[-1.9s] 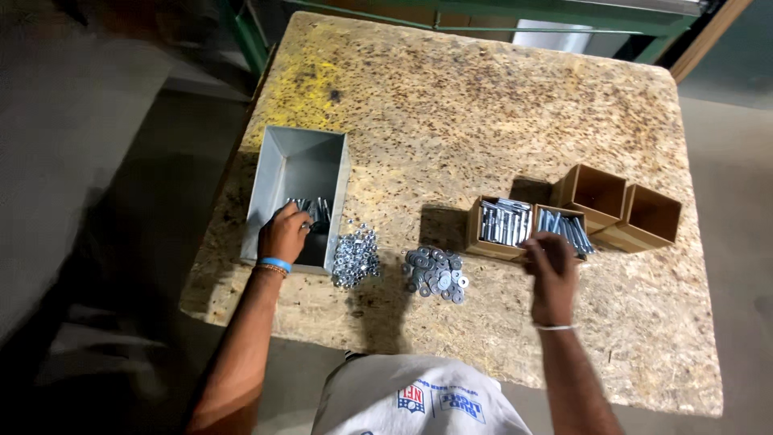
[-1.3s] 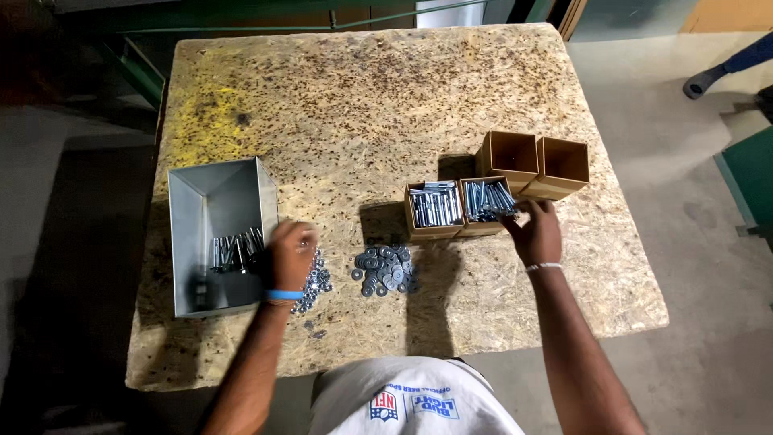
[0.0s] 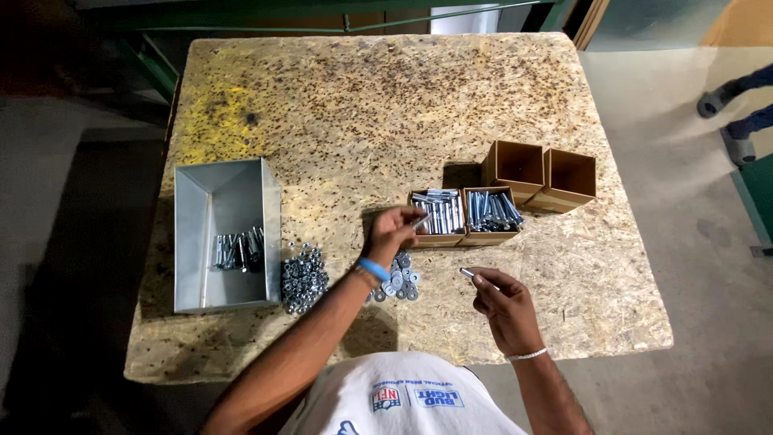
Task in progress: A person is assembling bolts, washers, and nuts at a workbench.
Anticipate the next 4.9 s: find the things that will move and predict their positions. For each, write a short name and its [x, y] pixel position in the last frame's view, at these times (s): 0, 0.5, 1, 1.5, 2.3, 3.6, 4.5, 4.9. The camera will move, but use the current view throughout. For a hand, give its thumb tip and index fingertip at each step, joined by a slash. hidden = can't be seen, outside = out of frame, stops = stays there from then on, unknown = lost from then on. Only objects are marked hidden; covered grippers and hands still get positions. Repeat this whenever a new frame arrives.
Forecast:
steel bolt: [478, 279] [429, 288] [398, 301] [419, 285] [398, 282] [385, 310] [397, 292] [398, 284]
metal sleeve: [419, 221] [385, 290] [385, 300] [422, 288] [401, 286] [392, 311] [406, 293] [407, 284]
flat steel washer: hidden hidden hidden [357, 280] [387, 281] [371, 305] [384, 291] [384, 285]
steel hex nut: hidden hidden hidden hidden hidden [356, 309] [374, 292] [377, 285]
left hand: [422, 231]/[423, 212] [400, 295]/[400, 273] [393, 306]/[399, 270] [367, 293]/[358, 287] [384, 283]/[384, 279] [355, 313]/[358, 298] [373, 291]/[374, 285] [377, 290]/[374, 282]
right hand: [472, 281]/[468, 271] [415, 294]/[416, 289] [403, 288]/[396, 288] [426, 283]/[417, 276] [400, 282]/[396, 282] [379, 307]/[378, 307] [390, 295]/[392, 292] [390, 291]/[393, 286]

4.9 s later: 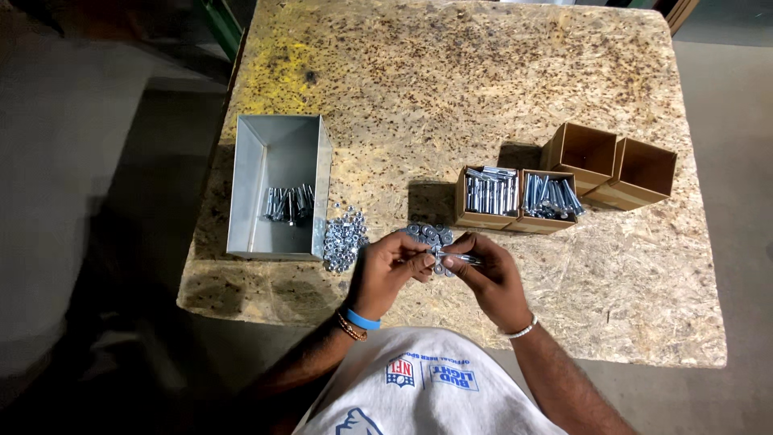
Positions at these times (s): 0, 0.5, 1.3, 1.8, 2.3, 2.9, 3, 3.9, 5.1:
steel bolt: [452, 256] [449, 260] [447, 257] [446, 255] [446, 254] [443, 252] [443, 251] [304, 224] hidden
metal sleeve: [461, 257] [457, 260] [457, 258] [457, 256] [457, 255] [453, 253] [452, 252] [311, 224] hidden
left hand: [431, 258]/[428, 250] [429, 253]/[421, 274] [425, 262]/[427, 251] [424, 260]/[426, 252] [421, 261]/[432, 245] [418, 250]/[418, 249] [421, 253]/[420, 249] [323, 226]/[320, 220] [408, 218]/[407, 218]
right hand: [443, 262]/[446, 257] [439, 265]/[442, 260] [442, 257]/[443, 260] [439, 256]/[440, 258] [440, 252]/[440, 254] [432, 251]/[433, 248] [429, 252]/[432, 248] [443, 240]/[447, 221] [538, 212]/[538, 190]

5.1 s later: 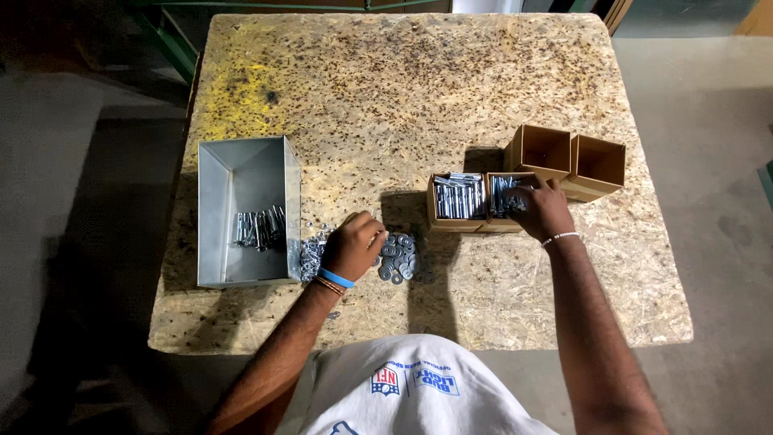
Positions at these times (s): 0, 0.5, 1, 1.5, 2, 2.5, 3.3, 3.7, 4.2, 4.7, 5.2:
steel bolt: hidden hidden [521, 186] [535, 227] [484, 247] [425, 271] [439, 262] [420, 270] [410, 269] [423, 270] [426, 261]
metal sleeve: hidden hidden hidden [466, 178] [420, 240] [403, 272] [443, 268] [423, 276] [413, 276] [426, 277] [428, 268]
flat steel washer: hidden hidden hidden hidden hidden hidden [381, 266] [399, 265] [410, 269] [423, 270] [426, 261]
left hand: [382, 232]/[381, 232] [392, 229]/[390, 232] [478, 220]/[466, 192] [487, 209]/[502, 187] [436, 246]/[437, 231] [417, 275]/[421, 244] [386, 277]/[381, 268] [398, 264]/[397, 260] [383, 275]/[387, 276] [345, 260]/[342, 261] [347, 257]/[349, 260]
right hand: [506, 213]/[504, 192] [491, 215]/[491, 200] [532, 196]/[528, 184] [550, 244]/[541, 239] [485, 247]/[489, 250] [437, 254]/[419, 261] [447, 268]/[441, 262] [422, 273]/[417, 272] [417, 271]/[413, 275] [431, 272]/[428, 274] [433, 265]/[432, 268]

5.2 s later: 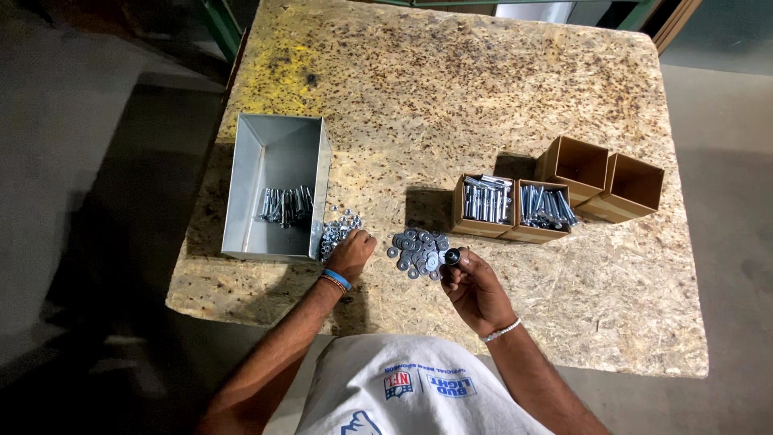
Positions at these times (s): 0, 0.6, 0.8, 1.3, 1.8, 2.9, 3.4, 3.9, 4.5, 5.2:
steel bolt: [452, 256] [447, 250] [449, 248] [452, 249] [454, 256] [447, 260] [420, 269] hidden hidden hidden
metal sleeve: [453, 263] [456, 252] [456, 251] [461, 252] [463, 258] [456, 261] [430, 269] hidden hidden hidden
flat steel washer: [452, 256] [433, 247] [432, 245] [434, 245] [436, 255] [430, 259] [403, 271] hidden hidden hidden
steel hex nut: [367, 236] [427, 244] [427, 242] [429, 242] [429, 254] [424, 260] [396, 272] hidden hidden hidden
left hand: [368, 245]/[369, 248] [427, 247]/[426, 233] [428, 244]/[428, 231] [428, 242]/[429, 235] [426, 253]/[427, 250] [406, 263]/[407, 269] [393, 274]/[397, 267] [291, 219]/[290, 211] [335, 202]/[340, 200] [457, 205]/[459, 205]
right hand: [459, 261]/[457, 264] [440, 258]/[446, 249] [438, 257]/[447, 250] [439, 256]/[450, 250] [444, 260]/[450, 256] [436, 265]/[443, 261] [409, 272]/[416, 264] [479, 233]/[491, 225] [534, 229]/[543, 226] [546, 219]/[548, 202]

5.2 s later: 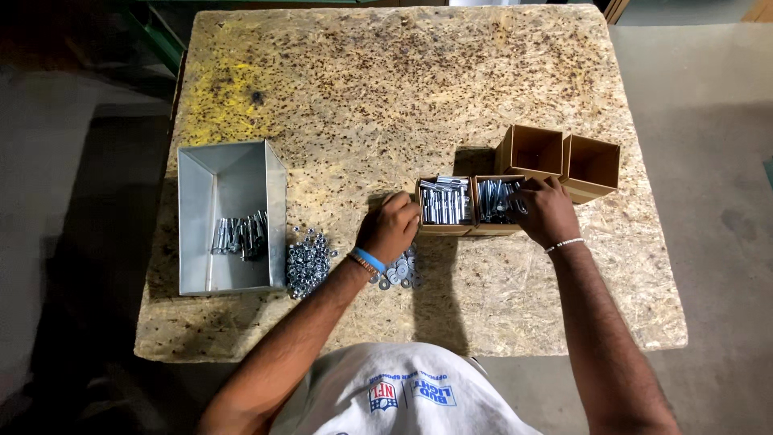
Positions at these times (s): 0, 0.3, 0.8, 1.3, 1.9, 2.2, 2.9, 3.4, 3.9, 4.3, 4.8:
steel bolt: hidden hidden [521, 199] [463, 239] [418, 280] [420, 275] [414, 279] [398, 275] [406, 269] [407, 272] [411, 282]
metal sleeve: hidden hidden [429, 185] [393, 239] [398, 281] [423, 281] [419, 285] [401, 281] [408, 277] [413, 278] [421, 283]
flat steel washer: hidden hidden hidden hidden hidden hidden [380, 273] [386, 281] [406, 269] [407, 272] [397, 282]
steel hex nut: hidden hidden hidden hidden hidden hidden hidden hidden hidden [364, 259] [386, 289]
left hand: [415, 216]/[417, 216] [423, 194]/[429, 182] [417, 188]/[420, 182] [374, 244]/[375, 234] [395, 285]/[397, 271] [385, 263]/[381, 254] [378, 277]/[376, 274] [380, 285]/[385, 284] [338, 259]/[332, 254] [366, 260]/[365, 253] [384, 298]/[387, 282]
right hand: [509, 216]/[509, 198] [504, 217]/[500, 194] [520, 205]/[516, 197] [489, 236]/[495, 228] [441, 262]/[422, 257] [427, 272]/[421, 275] [418, 284]/[412, 278] [400, 275]/[399, 272] [413, 275]/[413, 274] [416, 277]/[417, 276] [400, 287]/[404, 280]

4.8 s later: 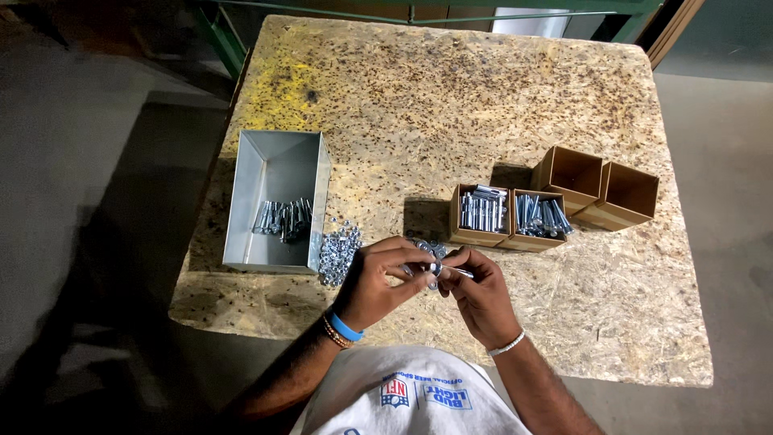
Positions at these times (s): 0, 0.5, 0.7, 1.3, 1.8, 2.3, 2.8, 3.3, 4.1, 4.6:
steel bolt: [451, 269] [439, 271] [450, 270] [441, 267] [409, 272] [377, 277] [277, 217] hidden hidden hidden
metal sleeve: [460, 272] [449, 274] [458, 272] [449, 269] [417, 273] [382, 278] [278, 211] hidden hidden hidden
flat steel washer: [437, 268] [430, 270] [435, 267] [426, 264] [402, 270] [366, 277] hidden hidden hidden hidden
steel hex nut: [432, 267] [428, 270] [430, 268] [422, 263] [395, 269] [361, 276] hidden hidden hidden hidden
steel bolt: hidden hidden hidden hidden hidden hidden hidden hidden [567, 195] [519, 238]
metal sleeve: hidden hidden hidden hidden hidden hidden hidden hidden [482, 188] [467, 204]
left hand: [430, 275]/[435, 261] [430, 282]/[436, 266] [421, 273]/[434, 261] [403, 260]/[414, 264] [392, 271]/[389, 276] [370, 281]/[370, 264] [282, 225]/[280, 218] [302, 219]/[308, 218] [481, 192]/[482, 182] [464, 208]/[465, 197]
right hand: [440, 273]/[444, 267] [437, 274]/[437, 270] [434, 272]/[436, 266] [422, 271]/[426, 265] [405, 275]/[408, 275] [381, 273]/[384, 259] [500, 238]/[508, 234] [540, 234]/[551, 222] [562, 199]/[568, 190] [536, 244]/[534, 237]

